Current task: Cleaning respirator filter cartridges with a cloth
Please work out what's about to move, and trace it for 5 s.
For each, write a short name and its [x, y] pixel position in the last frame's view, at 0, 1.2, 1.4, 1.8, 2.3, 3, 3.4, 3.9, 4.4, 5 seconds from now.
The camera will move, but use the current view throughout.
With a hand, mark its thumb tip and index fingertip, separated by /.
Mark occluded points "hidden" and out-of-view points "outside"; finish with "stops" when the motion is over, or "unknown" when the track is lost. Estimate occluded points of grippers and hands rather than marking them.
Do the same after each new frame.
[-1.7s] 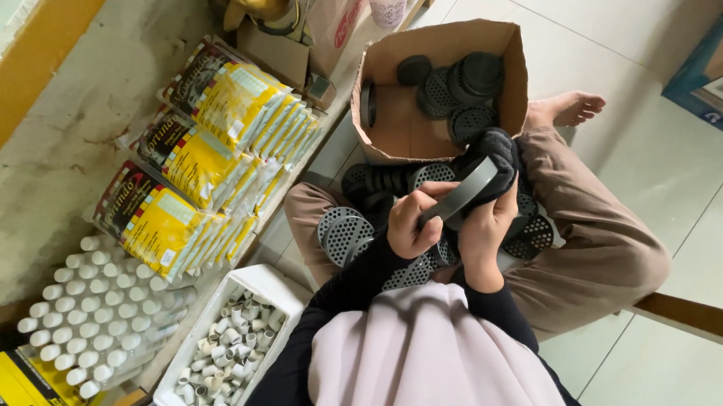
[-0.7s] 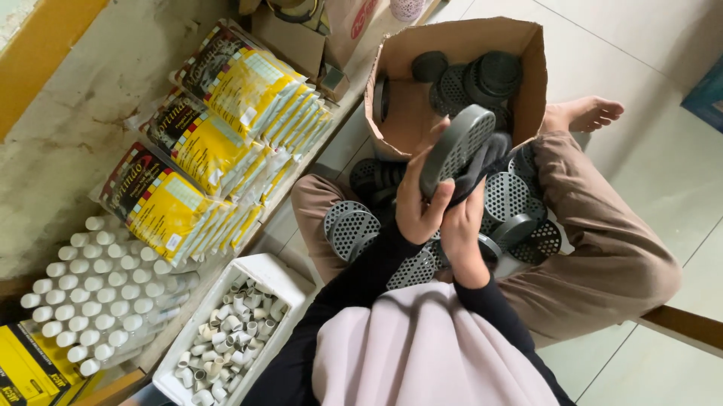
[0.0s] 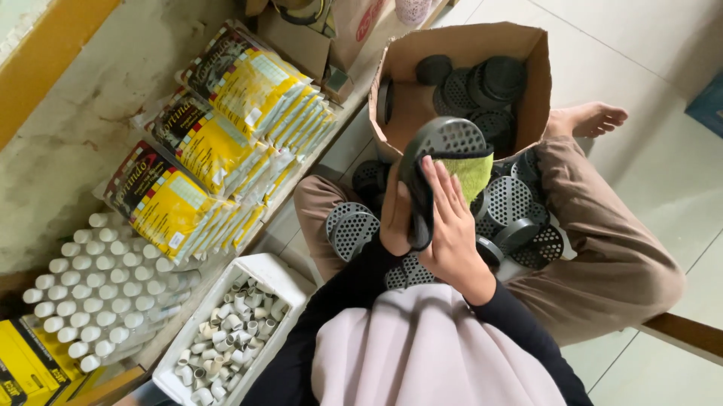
black and green cloth: [454, 186] [464, 164] [436, 189] [428, 179] [449, 192] [464, 256] [463, 265] [541, 220] [549, 226] [511, 194]
grey perforated filter cartridge: [443, 156] [435, 187] [426, 175] [408, 162] [430, 179] [404, 261] [424, 273] stops
grey perforated filter cartridge: [461, 89] [461, 89] [461, 89] [461, 89] [461, 89] [461, 89] [461, 89] [461, 89] [463, 88] [483, 140]
left hand: [403, 184]/[406, 152] [399, 193]/[404, 142] [401, 180]/[412, 134] [380, 163]/[386, 114] [395, 173]/[393, 137] [389, 253]/[383, 234] [390, 234]/[386, 217] [444, 128]/[449, 119] [441, 124]/[446, 124] [468, 174]/[470, 178]
right hand: [419, 220]/[415, 177] [455, 186]/[471, 145] [425, 227]/[405, 193] [408, 223]/[407, 171] [442, 205]/[452, 180] [430, 259]/[420, 246] [484, 254]/[472, 229] [586, 276]/[610, 225] [610, 232]/[614, 240] [507, 196]/[523, 187]

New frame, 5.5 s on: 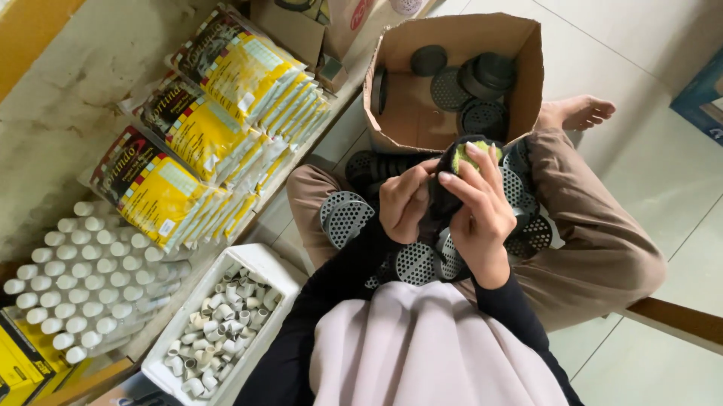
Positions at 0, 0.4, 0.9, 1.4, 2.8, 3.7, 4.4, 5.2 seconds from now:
black and green cloth: [463, 169] [456, 173] [490, 173] [469, 191] [498, 188] [432, 174] [425, 198] [438, 203]
grey perforated filter cartridge: [445, 184] [453, 183] [474, 202] [456, 177] [446, 154] [400, 178] [406, 171] [425, 170]
left hand: [422, 188]/[440, 178] [407, 223]/[432, 213] [471, 241]/[455, 148] [433, 224]/[446, 185] [404, 232]/[425, 204] [371, 202]/[392, 135] [366, 189]/[380, 130] [405, 204]/[409, 124]
right hand: [474, 186]/[441, 174] [460, 174]/[468, 165] [480, 175]/[499, 152] [450, 224]/[440, 177] [501, 181]/[510, 148] [405, 217]/[418, 152] [407, 251]/[386, 202] [477, 210]/[445, 172]

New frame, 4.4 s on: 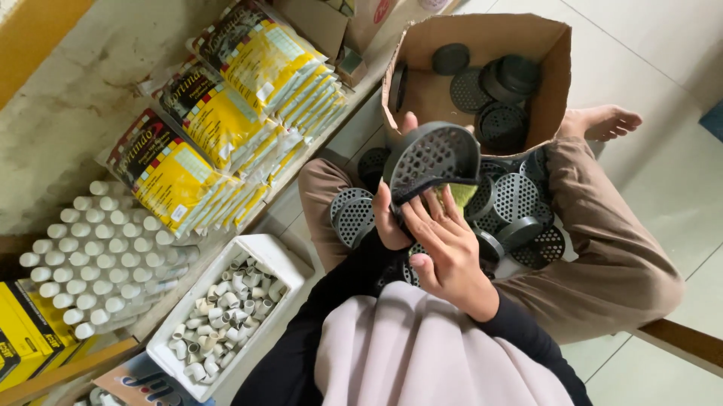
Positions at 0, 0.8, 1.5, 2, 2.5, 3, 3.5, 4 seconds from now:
black and green cloth: [444, 196] [459, 202] [454, 157] [457, 197] [496, 255] [477, 246] [526, 231] [539, 221]
grey perforated filter cartridge: [432, 167] [448, 169] [431, 162] [434, 166] [458, 206] [432, 228] [422, 256] [422, 256]
left hand: [384, 183]/[401, 122] [424, 200]/[432, 118] [399, 187]/[417, 116] [363, 164]/[419, 112] [431, 206]/[427, 172] [423, 222]/[418, 198] [478, 135]/[482, 127] [491, 119]/[494, 116]
right hand: [423, 249]/[404, 197] [500, 213]/[468, 171] [448, 190]/[441, 152] [459, 204]/[452, 201] [528, 214]/[538, 214] [494, 230]/[498, 221] [609, 249]/[579, 245] [578, 256]/[588, 249]

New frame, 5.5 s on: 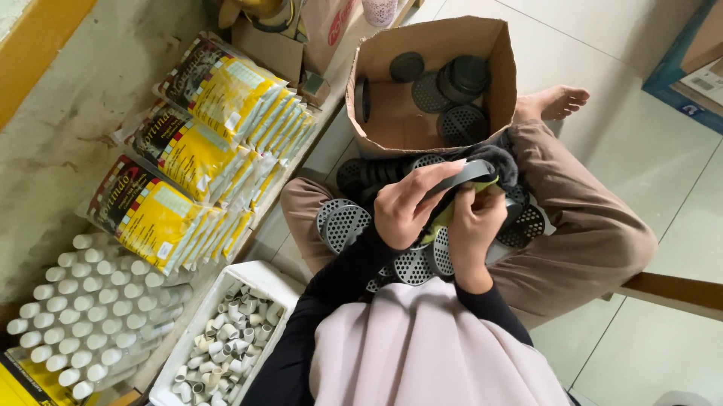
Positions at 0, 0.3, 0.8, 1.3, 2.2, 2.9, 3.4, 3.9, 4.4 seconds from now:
black and green cloth: [483, 175] [481, 157] [499, 152] [502, 146] [419, 155] [456, 148] [456, 164] [422, 174] [419, 182]
grey perforated filter cartridge: [458, 177] [439, 168] [452, 170] [453, 159] [403, 164] [426, 179] [425, 151] [402, 150] [400, 157]
left hand: [447, 181]/[457, 169] [424, 169]/[429, 160] [423, 152]/[445, 159] [401, 170]/[412, 126] [375, 177]/[389, 133] [386, 196]/[404, 138] [398, 175]/[411, 122] [371, 168]/[370, 130] [386, 188]/[391, 148]
right hand: [474, 186]/[475, 184] [467, 170]/[473, 171] [472, 167]/[477, 170] [487, 155]/[488, 150] [406, 187]/[399, 178] [471, 174]/[462, 153] [424, 186]/[436, 191] [417, 192]/[408, 179] [414, 191]/[409, 191]

